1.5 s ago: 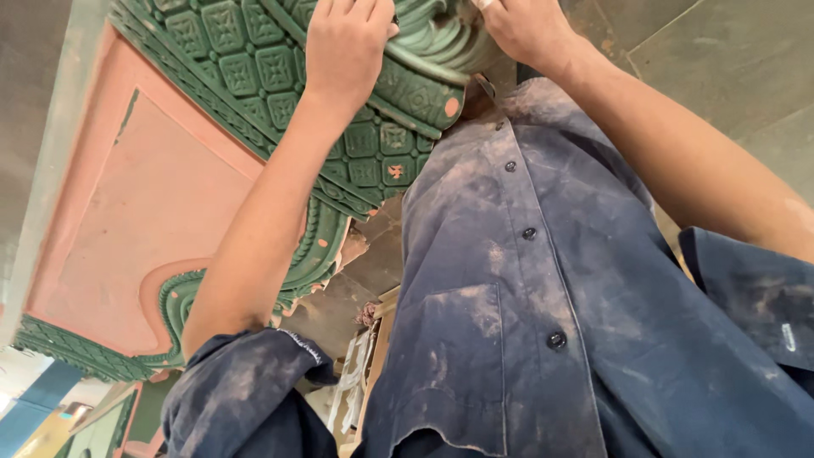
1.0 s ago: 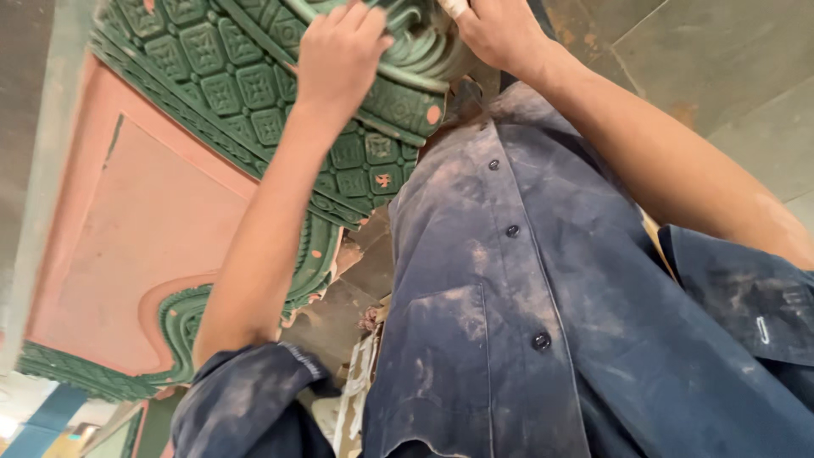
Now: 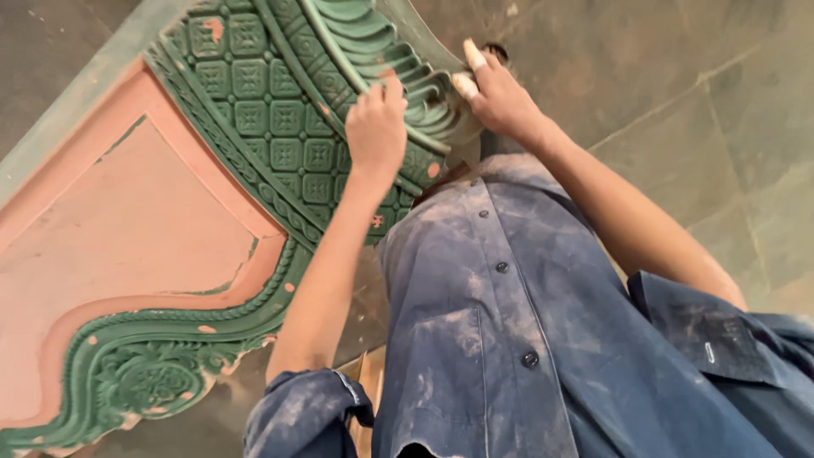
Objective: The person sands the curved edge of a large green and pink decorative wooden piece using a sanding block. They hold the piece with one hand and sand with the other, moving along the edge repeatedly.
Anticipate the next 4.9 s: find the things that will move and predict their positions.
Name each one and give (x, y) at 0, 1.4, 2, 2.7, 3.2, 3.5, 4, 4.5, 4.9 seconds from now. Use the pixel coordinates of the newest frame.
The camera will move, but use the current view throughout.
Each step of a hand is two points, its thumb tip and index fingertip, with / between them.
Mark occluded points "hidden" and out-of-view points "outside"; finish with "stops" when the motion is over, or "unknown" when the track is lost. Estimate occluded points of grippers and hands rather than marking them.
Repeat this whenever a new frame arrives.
small dark sandpaper piece: (403, 92) (509, 48) (438, 100) hidden hidden hidden (408, 70) (425, 58) hidden
left hand: (405, 100)/(392, 79) (465, 123)/(425, 105) (486, 138)/(452, 126) (465, 148)/(447, 138) (469, 147)/(452, 137) (472, 145)/(453, 135) (470, 140)/(453, 130) (471, 141)/(452, 131) (453, 135)/(431, 126)
right hand: (457, 80)/(470, 38) (493, 61)/(476, 36) (476, 105)/(441, 106) (443, 72)/(425, 74) (440, 90)/(420, 84) (419, 80)/(398, 78) (415, 76)/(403, 67) (415, 83)/(429, 61) (392, 92)/(405, 77)

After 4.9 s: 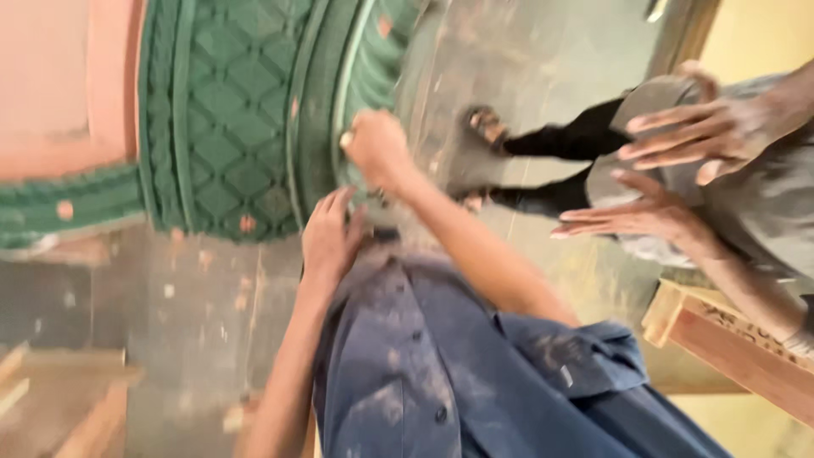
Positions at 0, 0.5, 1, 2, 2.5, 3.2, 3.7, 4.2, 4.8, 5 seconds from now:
small dark sandpaper piece: hidden hidden hidden (476, 192) hidden hidden hidden hidden (387, 165) (379, 161)
left hand: (360, 211)/(349, 191) (639, 299)/(706, 306) (555, 213)/(574, 180) (391, 222)/(369, 173) (388, 241)/(378, 204) (393, 235)/(385, 203) (392, 232)/(388, 202) (392, 230)/(386, 205) (388, 221)/(371, 202) (382, 227)/(364, 213)
right hand: (341, 142)/(358, 142) (487, 285)/(462, 282) (401, 176)/(400, 181) (469, 179)/(470, 160) (407, 194)/(406, 187) (422, 189)/(421, 184) (425, 161)/(413, 150) (417, 182)/(410, 176) (401, 173)/(388, 167) (396, 161)/(384, 155)

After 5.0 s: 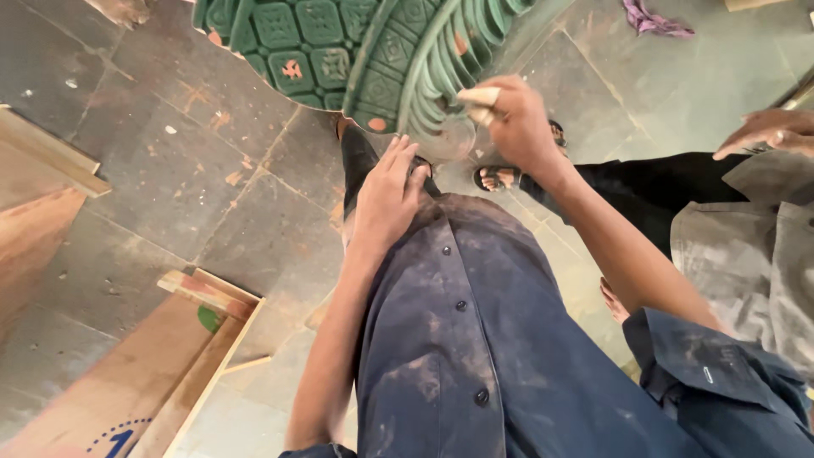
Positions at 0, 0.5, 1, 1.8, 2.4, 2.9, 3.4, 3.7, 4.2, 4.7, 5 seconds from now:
small dark sandpaper piece: (458, 100) hidden hidden hidden (477, 130) (486, 98) (491, 97) (494, 96) hidden hidden hidden
left hand: (423, 170)/(412, 146) (426, 184)/(416, 162) (427, 188)/(419, 168) (419, 175)/(412, 154) (412, 169)/(404, 150) (403, 165)/(392, 148) (407, 151)/(396, 130) (427, 146)/(414, 122) (455, 150)/(447, 123) (453, 159)/(442, 129) (454, 160)/(442, 132)
right hand: (475, 110)/(466, 96) (461, 131)/(448, 120) (472, 121)/(463, 115) (476, 127)/(475, 122) (480, 132)/(473, 121) (472, 95)/(486, 97) (473, 88)/(472, 70) (481, 94)/(485, 45) (463, 75)/(469, 50) (463, 82)/(466, 36) (454, 67)/(460, 46)

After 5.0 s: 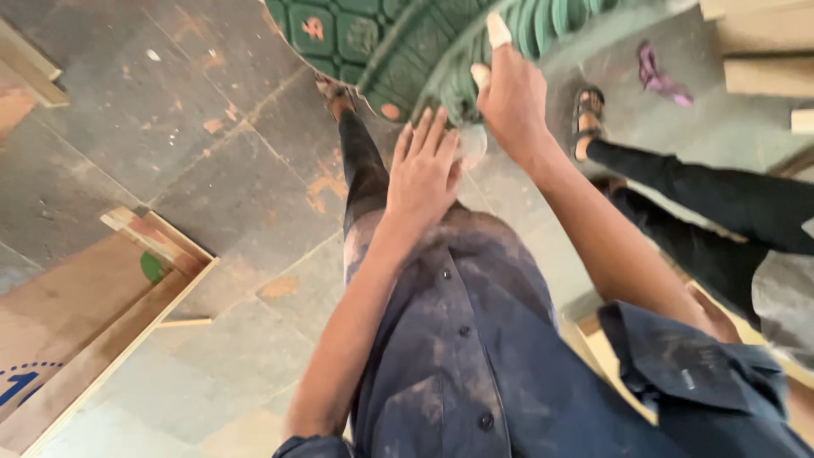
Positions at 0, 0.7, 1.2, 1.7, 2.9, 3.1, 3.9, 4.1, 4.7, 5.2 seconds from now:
small dark sandpaper piece: hidden (533, 156) (468, 184) (452, 106) hidden hidden (413, 134) (426, 178) hidden hidden
left hand: (456, 163)/(452, 132) (455, 161)/(455, 127) (478, 159)/(482, 162) (459, 110)/(448, 102) (451, 100)/(436, 88) (425, 110)/(422, 108) (437, 97)/(416, 102) (430, 152)/(443, 159) (394, 127)/(414, 137) (407, 116)/(431, 128)
right hand: (477, 71)/(488, 52) (517, 126)/(548, 79) (478, 168)/(505, 129) (510, 174)/(533, 142) (522, 191)/(546, 170) (497, 196)/(520, 172) (485, 204)/(508, 187) (429, 199)/(454, 145) (487, 143)/(471, 103) (484, 145)/(471, 121)

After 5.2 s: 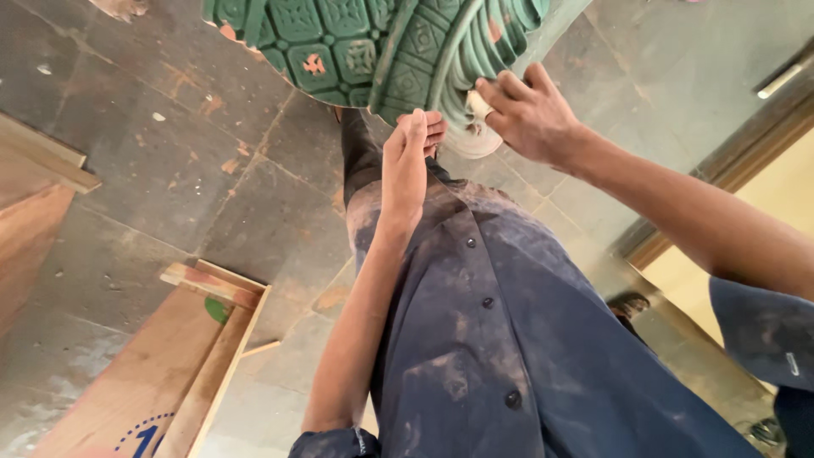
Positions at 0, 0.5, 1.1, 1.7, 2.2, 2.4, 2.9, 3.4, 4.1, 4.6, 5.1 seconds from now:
small dark sandpaper piece: hidden hidden (476, 59) (479, 35) (491, 41) hidden hidden hidden (493, 104) hidden hidden
left hand: (416, 117)/(440, 120) (416, 111)/(446, 121) (396, 103)/(428, 114) (403, 104)/(431, 119) (397, 109)/(422, 121) (399, 109)/(421, 118) (389, 121)/(409, 133) (444, 130)/(435, 112) (462, 178)/(452, 129) (460, 184)/(450, 130) (465, 185)/(454, 130)
right hand: (496, 120)/(477, 101) (495, 104)/(472, 92) (480, 73)/(464, 60) (488, 48)/(478, 29) (483, 40)/(475, 26) (442, 110)/(429, 76) (439, 129)/(445, 111) (516, 117)/(486, 93) (487, 123)/(473, 99) (485, 116)/(468, 100) (540, 86)/(533, 83)

